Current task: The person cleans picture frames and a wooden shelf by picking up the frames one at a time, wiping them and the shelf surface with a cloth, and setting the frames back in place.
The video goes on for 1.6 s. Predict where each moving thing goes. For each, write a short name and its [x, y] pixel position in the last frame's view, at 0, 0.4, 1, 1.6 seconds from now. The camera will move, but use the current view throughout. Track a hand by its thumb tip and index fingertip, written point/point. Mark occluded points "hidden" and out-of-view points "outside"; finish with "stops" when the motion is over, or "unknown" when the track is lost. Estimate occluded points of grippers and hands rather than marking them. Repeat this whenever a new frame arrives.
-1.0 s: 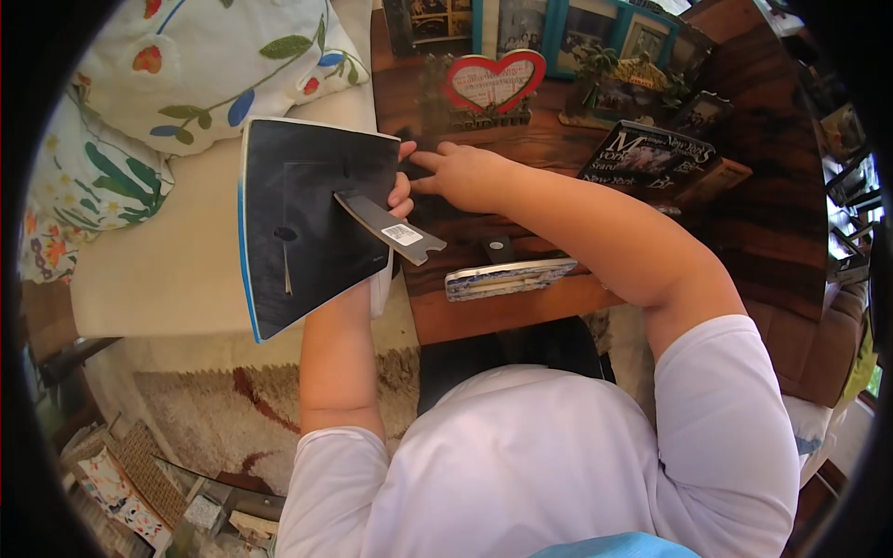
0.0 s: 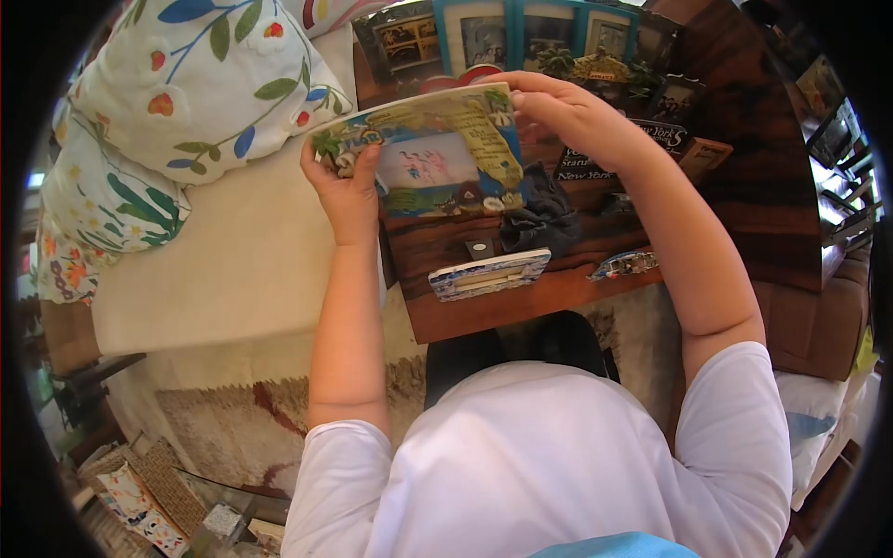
green and blue decorated picture frame: [426, 156] [426, 164] [464, 180] [467, 174]
dark gray cloth: [541, 216] [522, 212] [736, 170] [717, 153]
left hand: [380, 144]/[319, 134] [398, 169]/[334, 168] [431, 182]/[370, 171] [440, 171]/[392, 150]
right hand: [518, 109]/[485, 90] [538, 231]/[517, 200] [743, 172]/[744, 127] [731, 169]/[733, 124]

